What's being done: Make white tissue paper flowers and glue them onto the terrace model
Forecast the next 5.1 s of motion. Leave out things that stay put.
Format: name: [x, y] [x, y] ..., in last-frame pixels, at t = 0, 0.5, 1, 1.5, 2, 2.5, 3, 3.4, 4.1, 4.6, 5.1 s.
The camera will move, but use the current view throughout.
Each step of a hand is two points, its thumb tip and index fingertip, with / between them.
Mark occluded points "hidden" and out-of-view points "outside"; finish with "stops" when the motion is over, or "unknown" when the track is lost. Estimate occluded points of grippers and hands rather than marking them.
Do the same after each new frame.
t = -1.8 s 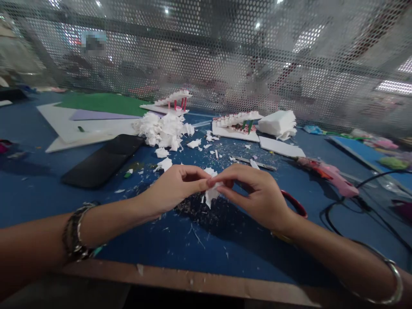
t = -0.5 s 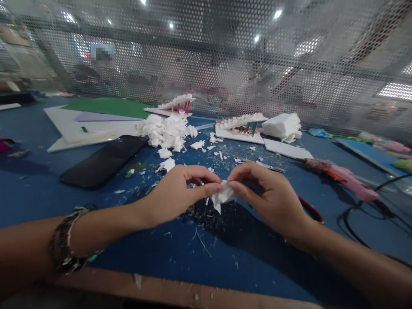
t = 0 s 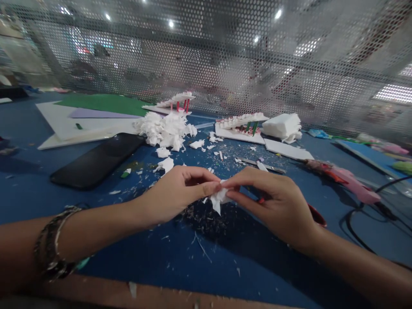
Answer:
white tissue paper flower: [220, 196] [222, 201] [223, 206] [226, 199] [226, 201] [228, 204] [229, 207] [230, 207] [232, 208] [225, 201] [225, 202]
left hand: [222, 187]/[223, 195] [224, 196]/[226, 204] [228, 199]/[227, 202] [224, 190]/[230, 195] [226, 190]/[227, 191] [227, 194]/[228, 197] [230, 198]/[228, 200] [226, 195]/[228, 198] [227, 195]/[224, 202] [226, 190]/[224, 198] [228, 194]/[226, 202]
right hand: [227, 194]/[222, 192] [227, 194]/[230, 200] [228, 193]/[232, 198] [231, 186]/[231, 191] [230, 188]/[231, 194] [231, 190]/[231, 194] [231, 195]/[234, 200] [230, 193]/[233, 198] [230, 196]/[231, 192] [232, 200]/[222, 197] [231, 199]/[229, 201]

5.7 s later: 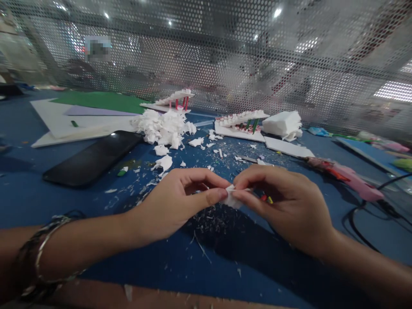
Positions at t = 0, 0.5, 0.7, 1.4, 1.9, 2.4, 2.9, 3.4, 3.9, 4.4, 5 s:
white tissue paper flower: [231, 197] [230, 203] [229, 204] [226, 198] [225, 199] [228, 204] [230, 199] [231, 206] [229, 199] [229, 202] [228, 204]
left hand: [228, 192]/[234, 195] [229, 193]/[232, 192] [228, 197]/[231, 199] [226, 189]/[228, 195] [226, 194]/[226, 203] [228, 196]/[233, 201] [228, 193]/[237, 199] [231, 196]/[231, 192] [230, 191]/[239, 184] [227, 196]/[230, 197] [225, 199]/[236, 199]
right hand: [233, 191]/[235, 197] [232, 196]/[236, 200] [229, 196]/[235, 200] [230, 203]/[231, 191] [236, 201]/[227, 197] [231, 194]/[235, 200] [233, 189]/[238, 195] [234, 194]/[237, 199] [235, 191]/[238, 196] [233, 190]/[236, 197] [231, 194]/[234, 200]

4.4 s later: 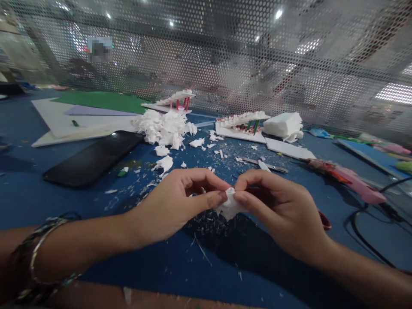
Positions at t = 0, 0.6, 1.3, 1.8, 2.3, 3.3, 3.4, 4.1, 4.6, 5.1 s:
left hand: [228, 198]/[231, 199] [226, 201]/[237, 201] [228, 197]/[231, 202] [228, 197]/[234, 201] [230, 196]/[237, 196] [224, 195]/[235, 200] [228, 200]/[238, 202] [227, 192]/[231, 196] [226, 194]/[236, 199] [222, 194]/[240, 197]
right hand: [234, 192]/[237, 199] [232, 196]/[236, 202] [235, 201]/[225, 198] [233, 199]/[236, 203] [231, 196]/[237, 201] [233, 200]/[237, 207] [234, 204]/[238, 212] [228, 206]/[227, 202] [238, 205]/[228, 200] [232, 193]/[238, 200]

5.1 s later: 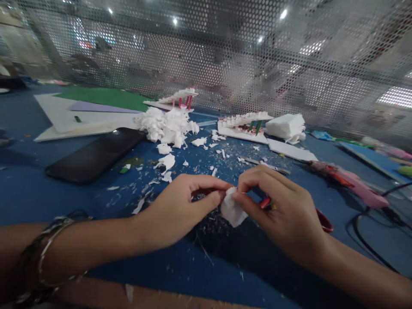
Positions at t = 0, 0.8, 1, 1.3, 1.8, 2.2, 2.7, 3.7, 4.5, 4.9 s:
left hand: [225, 194]/[243, 197] [231, 194]/[237, 200] [232, 195]/[229, 189] [227, 195]/[239, 196] [230, 195]/[237, 198] [232, 198]/[234, 201] [234, 205]/[239, 209] [227, 188]/[230, 198] [229, 196]/[232, 209] [232, 201]/[237, 206]
right hand: [235, 193]/[241, 200] [240, 198]/[244, 201] [237, 206]/[242, 210] [242, 198]/[242, 204] [240, 204]/[243, 210] [243, 203]/[246, 209] [236, 201]/[242, 209] [236, 199]/[228, 193] [237, 197]/[239, 205] [237, 200]/[234, 207]

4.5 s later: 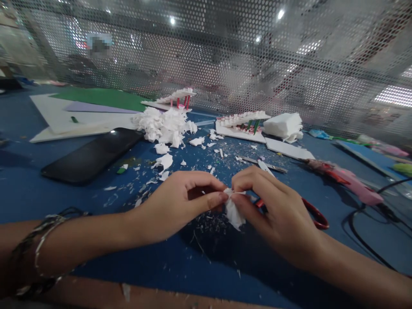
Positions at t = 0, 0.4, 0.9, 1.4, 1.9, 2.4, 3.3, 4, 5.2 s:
white tissue paper flower: [233, 209] [232, 208] [235, 209] [227, 205] [230, 206] [229, 207] [226, 211] [228, 199] [227, 205]
left hand: [225, 195]/[228, 207] [229, 200]/[234, 205] [227, 195]/[233, 210] [226, 190]/[230, 195] [227, 193]/[229, 200] [231, 204]/[232, 203] [224, 202]/[225, 207] [226, 194]/[226, 197] [229, 197]/[227, 201]
right hand: [233, 195]/[235, 203] [233, 198]/[230, 205] [237, 197]/[234, 205] [231, 204]/[226, 198] [233, 196]/[230, 201] [230, 196]/[236, 204] [226, 219]/[234, 220] [233, 194]/[235, 184] [233, 196]/[231, 201]

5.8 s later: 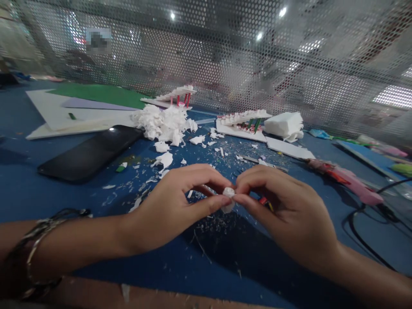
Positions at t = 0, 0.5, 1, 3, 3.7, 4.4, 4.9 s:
white tissue paper flower: [229, 198] [229, 196] [229, 196] [217, 185] [218, 192] [218, 191] [214, 183]
pink hot glue gun: [346, 179] [346, 179] [346, 179] hidden [271, 164] [271, 163] [280, 161]
left hand: [230, 197]/[234, 199] [226, 199]/[242, 200] [230, 197]/[242, 196] [211, 186]/[215, 185] [209, 193]/[216, 195] [208, 191]/[217, 191] [208, 183]/[210, 182]

